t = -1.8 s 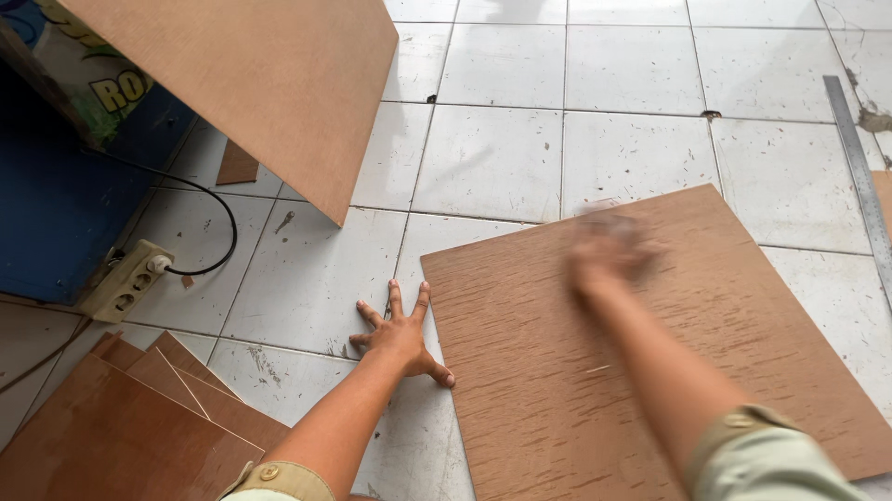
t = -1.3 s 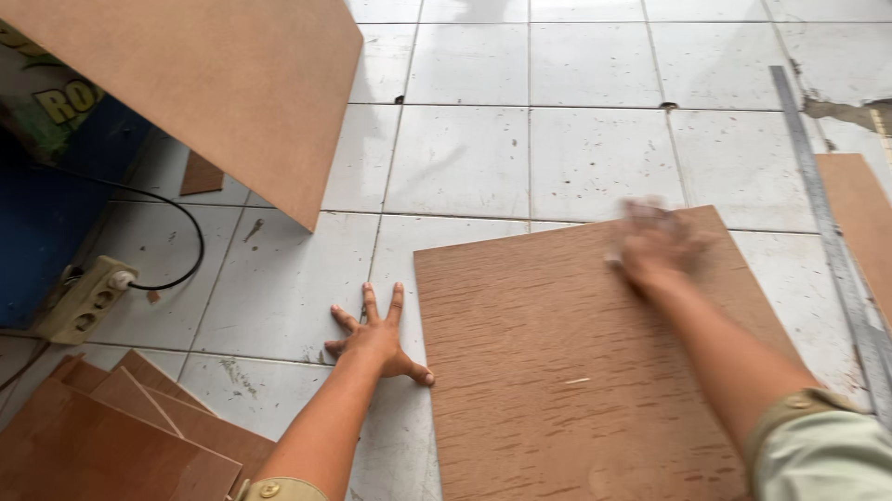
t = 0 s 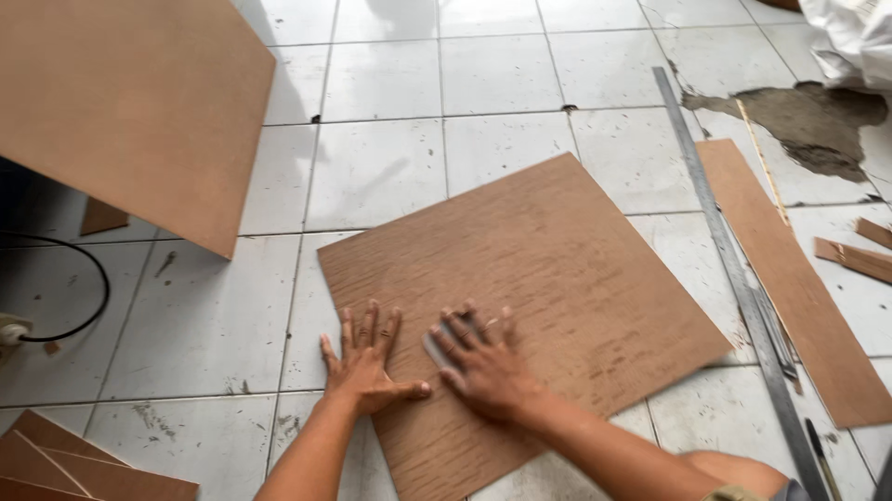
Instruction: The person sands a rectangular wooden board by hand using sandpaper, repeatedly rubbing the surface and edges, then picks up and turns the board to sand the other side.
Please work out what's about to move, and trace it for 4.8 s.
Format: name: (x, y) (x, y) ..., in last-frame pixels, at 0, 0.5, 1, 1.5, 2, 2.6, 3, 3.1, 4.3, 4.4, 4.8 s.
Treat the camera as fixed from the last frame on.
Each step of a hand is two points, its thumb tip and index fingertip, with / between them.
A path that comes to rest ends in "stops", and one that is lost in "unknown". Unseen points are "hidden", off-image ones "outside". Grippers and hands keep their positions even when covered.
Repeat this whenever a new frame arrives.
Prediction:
rectangular plywood board: (502, 313) (496, 279) (496, 276) (499, 274) (495, 277) (516, 281) (535, 276) (559, 263) (438, 233) (445, 243) (470, 255)
piece of sandpaper: (460, 341) (462, 385) (640, 282) (593, 301) (569, 286) (724, 326) (710, 349) (741, 314) (666, 225) (667, 223) (529, 315)
left hand: (435, 388)/(399, 307) (438, 355)/(396, 288) (441, 350)/(398, 284) (437, 354)/(400, 285) (437, 356)/(397, 280) (494, 424)/(483, 340) (512, 395)/(521, 375) (546, 370)/(545, 359) (320, 281)/(331, 295) (346, 308)/(355, 309) (435, 357)/(411, 317)
right hand: (451, 357)/(447, 314) (442, 404)/(431, 366) (606, 284)/(626, 255) (562, 324)/(561, 295) (545, 299)/(548, 266) (684, 321)/(722, 297) (727, 344)/(755, 322) (730, 340)/(762, 320) (690, 264)/(665, 231) (685, 253)/(662, 240) (518, 352)/(524, 346)

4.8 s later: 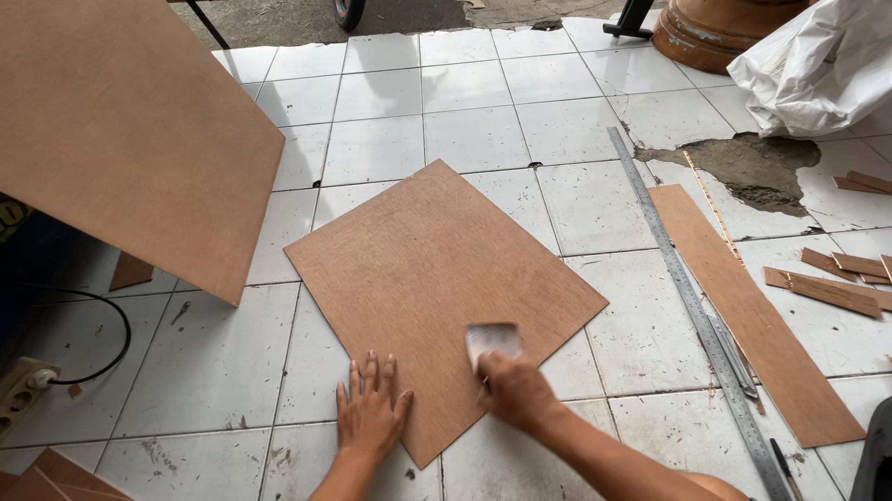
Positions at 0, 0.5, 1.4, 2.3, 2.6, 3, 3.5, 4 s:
piece of sandpaper: (493, 347) (528, 330) (538, 332) (610, 298) (611, 297) (611, 297) (519, 345) (555, 299)
left hand: (411, 390)/(391, 354) (413, 403)/(398, 371) stops
right hand: (485, 381)/(490, 375) (509, 352)/(515, 305) (508, 354)/(521, 318) (582, 311)/(595, 283) (583, 311)/(596, 283) (583, 312)/(596, 284) (479, 361)/(504, 315) (513, 302)/(550, 278)

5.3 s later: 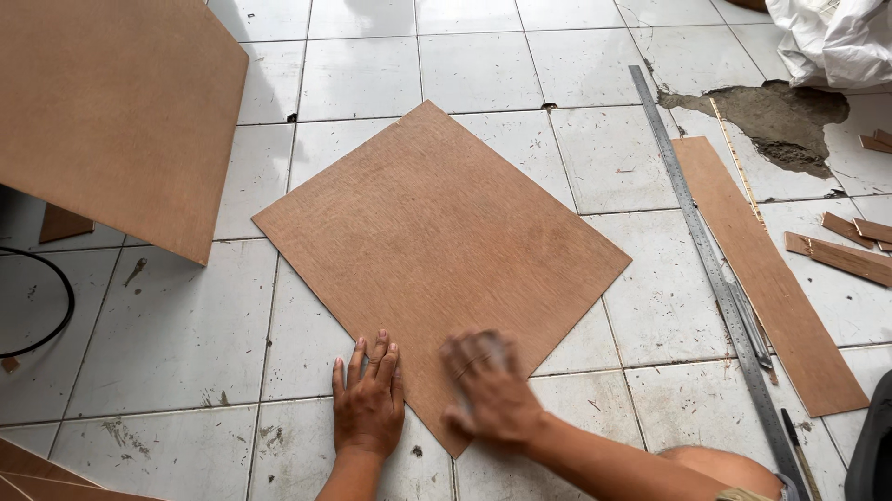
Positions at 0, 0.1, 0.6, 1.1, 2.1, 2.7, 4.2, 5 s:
rectangular plywood board: (439, 259) (438, 260) (439, 256) (436, 255) (441, 253) (441, 250) (469, 250) (457, 273)
piece of sandpaper: (477, 359) (478, 343) (437, 330) (444, 315) (473, 276) (439, 316) (488, 271) (628, 285)
left hand: (398, 373)/(397, 347) (399, 372)/(397, 347) (397, 378)/(392, 350) (401, 383)/(393, 349) (401, 387)/(395, 352) (399, 383)/(395, 355) (422, 363)/(408, 323) (429, 392)/(417, 350)
right hand: (456, 391)/(462, 329) (460, 374)/(455, 322) (420, 360)/(416, 311) (429, 336)/(429, 288) (445, 297)/(457, 255) (421, 345)/(422, 300) (506, 295)/(483, 250) (588, 292)/(603, 262)

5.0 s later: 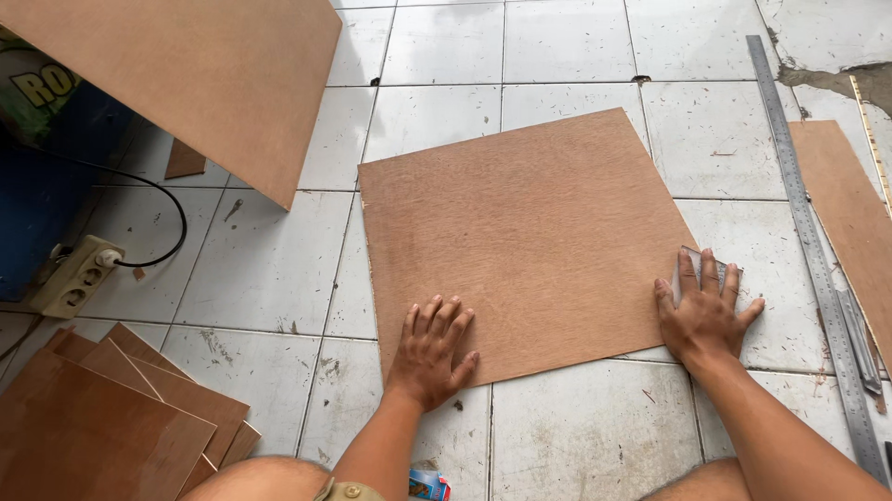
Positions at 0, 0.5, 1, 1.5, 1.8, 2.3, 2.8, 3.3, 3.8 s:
piece of sandpaper: (708, 278) (705, 277) (705, 275) (705, 276) (618, 273) (689, 268) (669, 274) (510, 315) (511, 339)
left hand: (476, 354)/(470, 312) (476, 355)/(469, 314) (475, 356)/(469, 315) (476, 356)/(470, 313) (475, 351)/(466, 301) (474, 346)/(456, 301) (446, 338)/(448, 301) (439, 329)/(428, 287) (475, 325)/(459, 285)
right hand: (659, 280)/(681, 252) (660, 280)/(681, 252) (660, 280)/(681, 253) (660, 280)/(682, 253) (580, 293)/(596, 258) (634, 267)/(668, 242) (620, 285)/(636, 255) (494, 346)/(491, 306) (492, 382)/(494, 325)

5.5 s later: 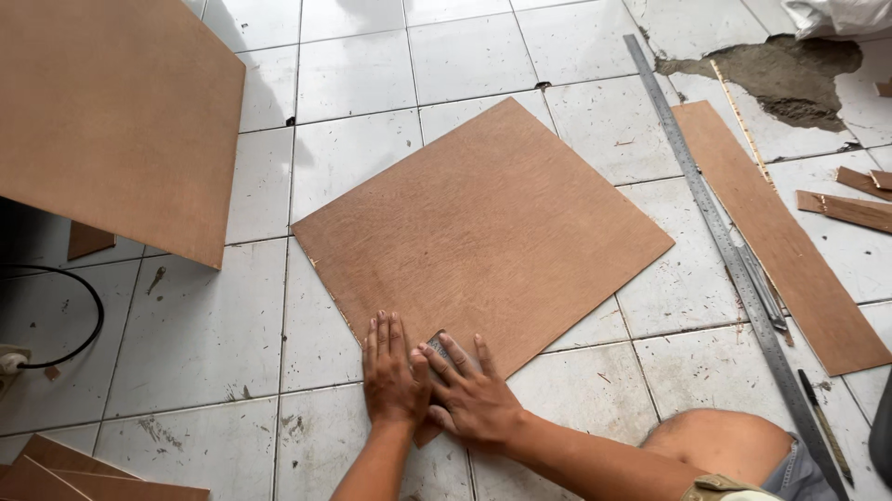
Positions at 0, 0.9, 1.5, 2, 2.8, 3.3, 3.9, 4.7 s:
rectangular plywood board: (471, 253) (475, 233) (431, 233) (430, 242) (428, 248) (470, 258) (459, 265) (458, 279)
piece of sandpaper: (446, 358) (474, 287) (474, 298) (479, 303) (508, 272) (536, 293) (577, 244) (522, 262)
left hand: (416, 353)/(394, 313) (421, 325)/(396, 285) (433, 357)/(410, 320) (428, 357)/(406, 320) (420, 351)/(382, 325) (474, 331)/(462, 294) (478, 351)/(453, 312) (411, 340)/(374, 311)
right hand: (435, 398)/(422, 351) (488, 323)/(462, 287) (460, 337)/(464, 292) (463, 337)/(481, 288) (492, 303)/(493, 262) (523, 340)/(506, 301) (540, 271)/(544, 233) (507, 300)/(503, 260)

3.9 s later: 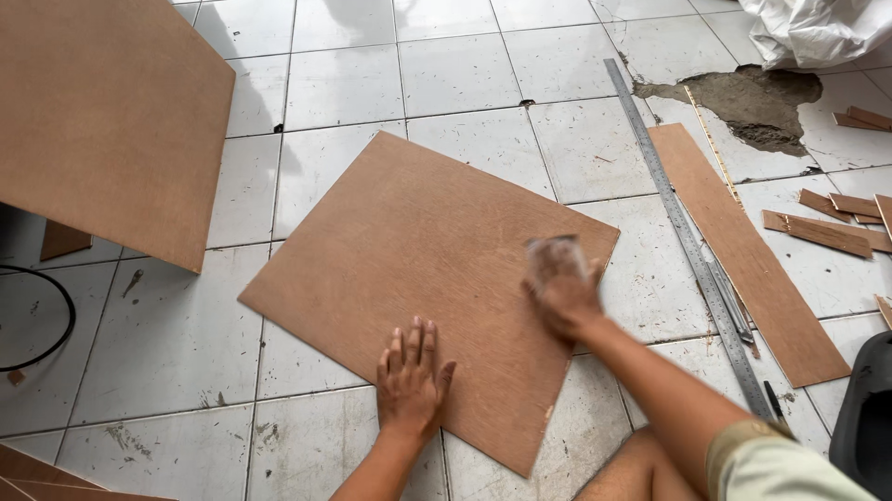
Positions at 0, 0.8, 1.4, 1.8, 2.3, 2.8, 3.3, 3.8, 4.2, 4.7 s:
rectangular plywood board: (439, 278) (438, 292) (445, 299) (460, 284) (452, 282) stops
piece of sandpaper: (555, 260) (500, 277) (553, 285) (453, 324) (505, 323) (608, 308) (626, 293) (583, 242) (448, 327) (440, 368)
left hand: (455, 364)/(432, 324) (389, 353)/(353, 322) (401, 354)/(356, 333) (408, 364)/(383, 329) (410, 362)/(381, 333) (413, 361)/(379, 333) (416, 363)/(382, 332) (408, 363)/(379, 329) (407, 361)/(371, 327) (400, 359)/(369, 325)
right hand: (518, 286)/(523, 249) (485, 313)/(482, 274) (524, 301)/(547, 264) (438, 352)/(445, 306) (476, 356)/(504, 312) (562, 313)/(601, 294) (580, 296)/(610, 275) (544, 253)/(563, 228) (441, 363)/(437, 321) (409, 421)/(410, 369)

